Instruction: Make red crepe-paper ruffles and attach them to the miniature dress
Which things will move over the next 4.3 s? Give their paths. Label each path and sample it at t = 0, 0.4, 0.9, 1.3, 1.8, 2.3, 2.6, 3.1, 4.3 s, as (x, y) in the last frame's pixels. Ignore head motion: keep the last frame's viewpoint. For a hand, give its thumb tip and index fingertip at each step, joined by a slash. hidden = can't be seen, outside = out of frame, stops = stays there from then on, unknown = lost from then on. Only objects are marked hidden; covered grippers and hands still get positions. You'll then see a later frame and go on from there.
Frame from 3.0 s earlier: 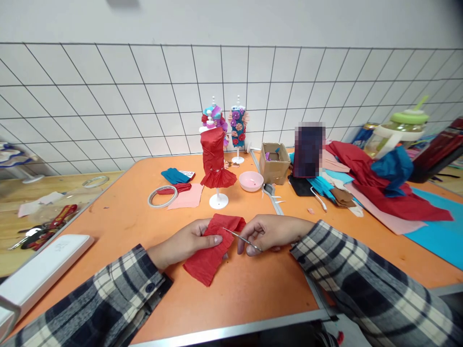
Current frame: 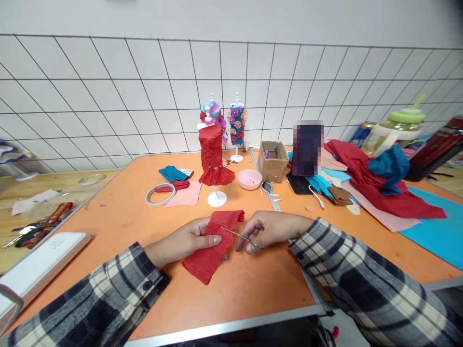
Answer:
small silver scissors: (243, 238) (243, 238) (242, 231) (241, 221) (242, 222) (238, 242) (239, 242) (239, 245) (237, 240)
red crepe paper strip: (211, 249) (211, 250) (213, 241) (216, 222) (219, 225) (208, 250) (214, 243) (211, 261) (210, 253)
short red crepe paper piece: hidden hidden hidden (191, 225) (181, 227) (171, 229) stops
left hand: (225, 239)/(230, 233) (225, 239)/(229, 237) (222, 232)/(228, 222) (203, 208)/(199, 202) (196, 195)/(192, 178) (222, 233)/(221, 230) (221, 236)/(231, 217) (224, 242)/(225, 247) (225, 239)/(231, 230)
right hand: (246, 256)/(237, 254) (245, 255)/(236, 253) (244, 247)/(233, 241) (242, 238)/(230, 232) (243, 236)/(230, 233) (243, 264)/(225, 260) (243, 264)/(223, 259) (246, 257)/(230, 270) (237, 255)/(232, 259)

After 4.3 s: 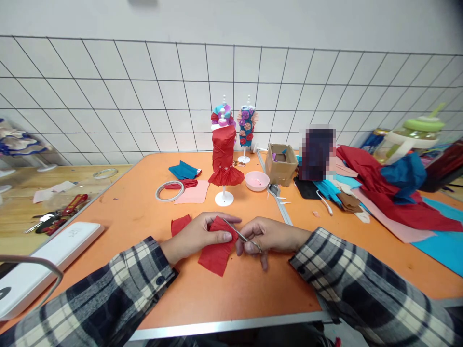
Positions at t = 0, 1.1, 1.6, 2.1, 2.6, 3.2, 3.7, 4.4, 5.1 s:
small silver scissors: (245, 239) (244, 242) (246, 240) (246, 245) (245, 246) (246, 237) (244, 243) (244, 242) (253, 213)
left hand: (233, 237)/(238, 229) (233, 237)/(237, 234) (231, 229)/(232, 235) (234, 237)/(234, 243) (235, 240)/(234, 246) (226, 222)/(239, 220) (232, 228)/(235, 232) (233, 231)/(234, 239) (226, 209)/(228, 212)
right hand: (245, 253)/(239, 257) (245, 257)/(239, 259) (245, 253)/(236, 258) (246, 260)/(237, 261) (244, 264)/(238, 263) (243, 251)/(238, 253) (242, 257)/(237, 258) (244, 253)/(234, 260) (253, 223)/(259, 216)

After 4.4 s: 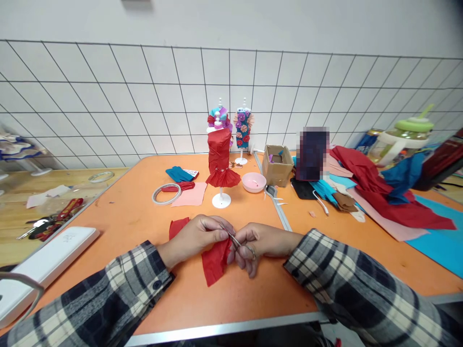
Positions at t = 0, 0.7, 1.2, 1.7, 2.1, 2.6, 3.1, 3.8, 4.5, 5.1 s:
small silver scissors: (239, 245) (249, 215) (254, 228) stops
red crepe paper strip: (216, 259) (213, 245) (226, 249) (229, 239) (235, 220) (239, 219) (245, 218) (243, 218) (226, 219) (225, 223)
left hand: (230, 234)/(232, 241) (223, 211)/(225, 214) (229, 219)/(232, 213) (236, 228)/(237, 214) (233, 225)/(233, 215) (227, 216)/(227, 212) (218, 207)/(223, 216) (239, 235)/(241, 235) (227, 222)/(231, 220) (228, 221)/(233, 219)
right hand: (241, 255)/(232, 263) (250, 225)/(257, 218) (240, 210)/(237, 217) (236, 219)/(237, 218) (246, 205)/(249, 204) (252, 199)/(253, 200) (256, 197)/(259, 196) (259, 192)/(259, 192) (251, 217)/(244, 199) (240, 221)/(234, 221)

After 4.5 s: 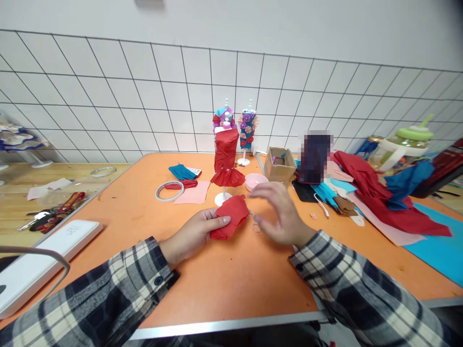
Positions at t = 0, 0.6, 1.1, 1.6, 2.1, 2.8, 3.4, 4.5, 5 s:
red crepe paper strip: (230, 217) (229, 221) (248, 218) (244, 214) (242, 208) (244, 206) (249, 204) (228, 224) (230, 224)
left hand: (232, 220)/(235, 218) (232, 219)/(237, 217) (240, 248)/(237, 240) (230, 214)/(238, 201) (243, 228)/(243, 219) (244, 225)/(245, 216) (234, 216)/(229, 202) (234, 213)/(234, 210) (230, 213)/(227, 219)
right hand: (255, 215)/(248, 198) (244, 219)/(238, 219) (256, 206)/(254, 201) (254, 204)/(253, 199) (256, 197)/(255, 194) (255, 199)/(254, 196) (261, 195)/(262, 194) (252, 209)/(242, 199) (244, 212)/(245, 210)

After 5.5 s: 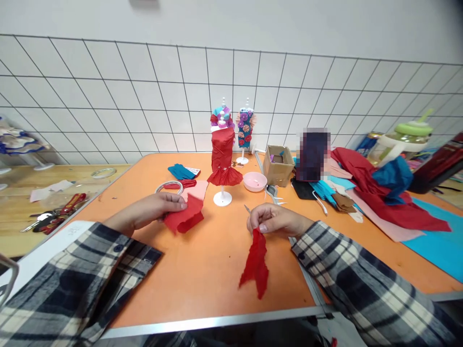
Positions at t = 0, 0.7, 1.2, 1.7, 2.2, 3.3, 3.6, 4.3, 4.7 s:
small silver scissors: (248, 211) (248, 211) (248, 211) hidden hidden (249, 212) (248, 216) (234, 227) (234, 226)
red crepe paper strip: (255, 262) (214, 253) (214, 248) (213, 233) (219, 225) (206, 222) stops
white tape roll: (169, 188) (167, 191) (186, 205) stops
left hand: (191, 206)/(186, 209) (169, 200)/(166, 194) (182, 212)/(183, 213) (210, 210)/(216, 187) (227, 221)/(227, 228) (218, 212)/(218, 214) (218, 209)/(219, 212) unknown
right hand: (261, 229)/(257, 230) (209, 235)/(206, 238) (210, 229)/(206, 232) (223, 216)/(217, 216) (222, 207)/(220, 204) (250, 214)/(254, 216) (261, 220)/(256, 220) (234, 240)/(230, 237) (240, 240)/(236, 243)

